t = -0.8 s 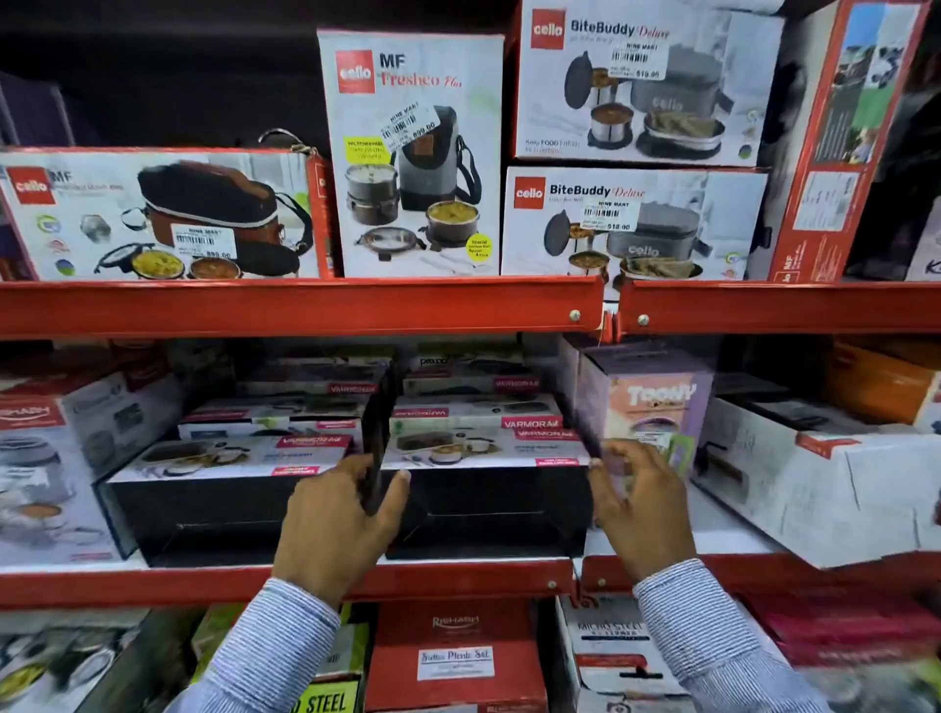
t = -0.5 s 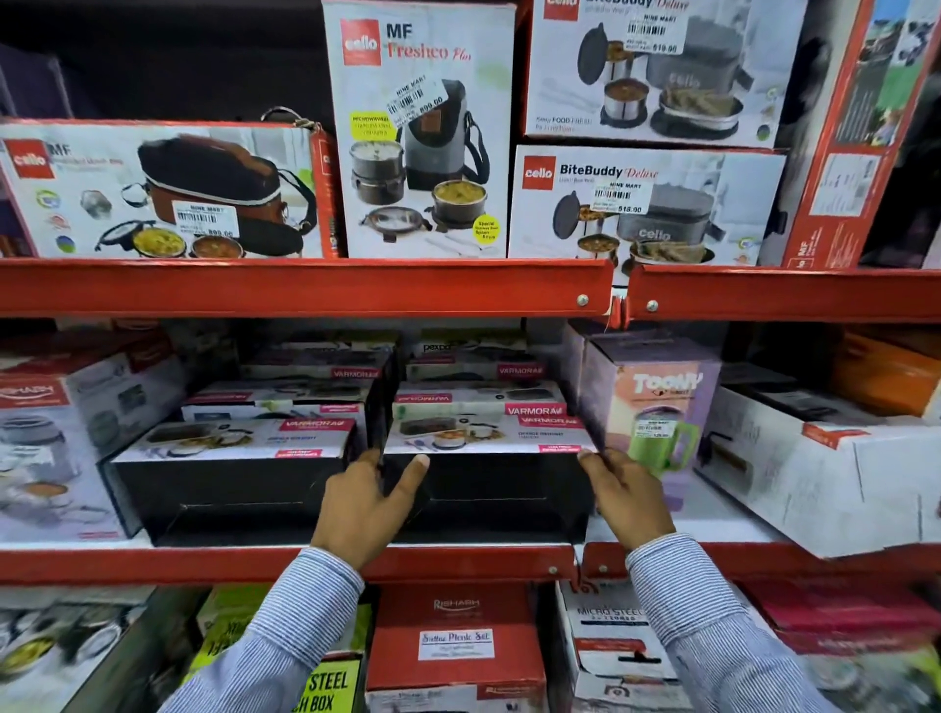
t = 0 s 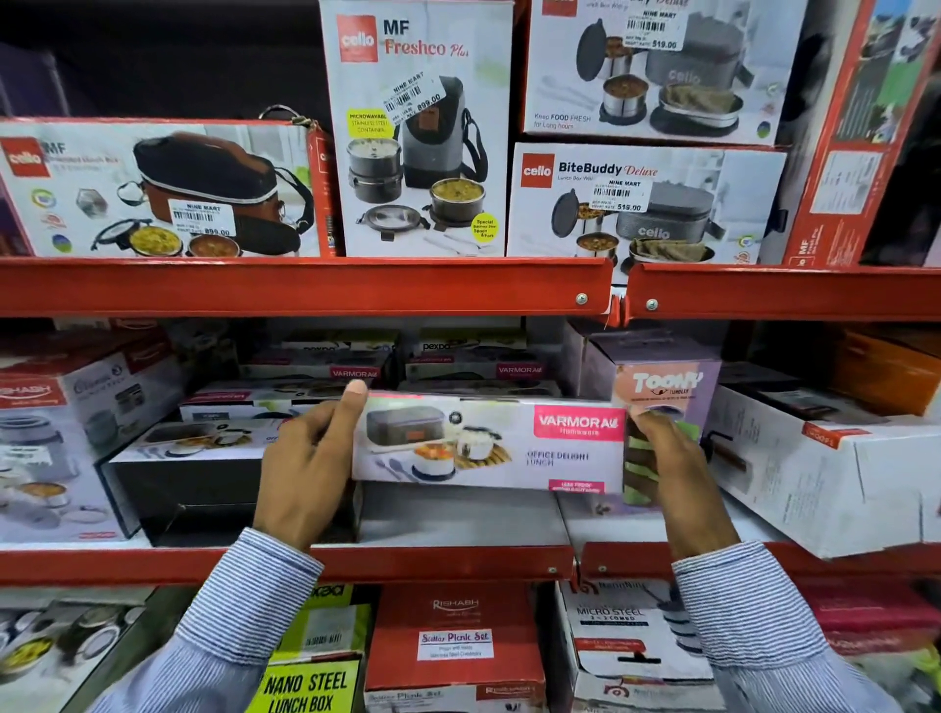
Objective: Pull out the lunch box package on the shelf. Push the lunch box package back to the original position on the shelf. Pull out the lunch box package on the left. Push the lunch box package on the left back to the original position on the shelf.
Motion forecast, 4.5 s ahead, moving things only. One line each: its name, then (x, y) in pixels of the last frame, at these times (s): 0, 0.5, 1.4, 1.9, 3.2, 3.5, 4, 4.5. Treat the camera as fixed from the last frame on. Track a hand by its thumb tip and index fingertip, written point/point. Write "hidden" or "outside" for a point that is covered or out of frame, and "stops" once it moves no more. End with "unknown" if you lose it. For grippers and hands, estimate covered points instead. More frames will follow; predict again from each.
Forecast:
Varmora lunch box package: (488, 442) (487, 446) (484, 483) stops
Varmora lunch box package: (223, 481) (223, 481) (223, 481) (223, 481) (184, 448) (222, 463) (246, 481) (249, 483)
left hand: (361, 382)/(377, 436) (384, 472)/(375, 431) (398, 524)/(379, 482) (229, 531)/(225, 509) (58, 458)/(61, 453) (100, 497)/(95, 454) (137, 514)/(135, 481) (147, 515)/(140, 488)
right hand: (635, 407)/(610, 414) (587, 483)/(597, 443) (580, 524)/(593, 493) (403, 527)/(402, 498) (300, 463)/(316, 453) (316, 508)/(342, 474) (327, 516)/(358, 483) (329, 525)/(355, 494)

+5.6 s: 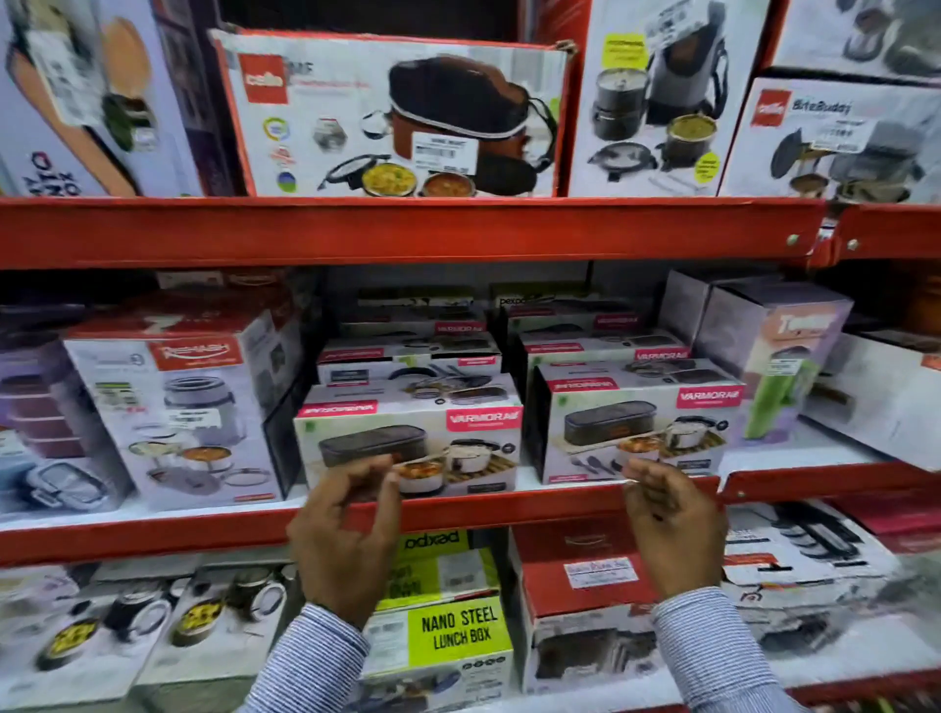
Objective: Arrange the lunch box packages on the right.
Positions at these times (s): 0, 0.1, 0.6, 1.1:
left hand: (389, 478)/(385, 464) (461, 480)/(461, 469) (577, 470)/(540, 435) (574, 458)/(545, 431)
right hand: (631, 490)/(628, 466) (672, 488)/(669, 463) (736, 457)/(743, 428) (729, 460)/(726, 429)

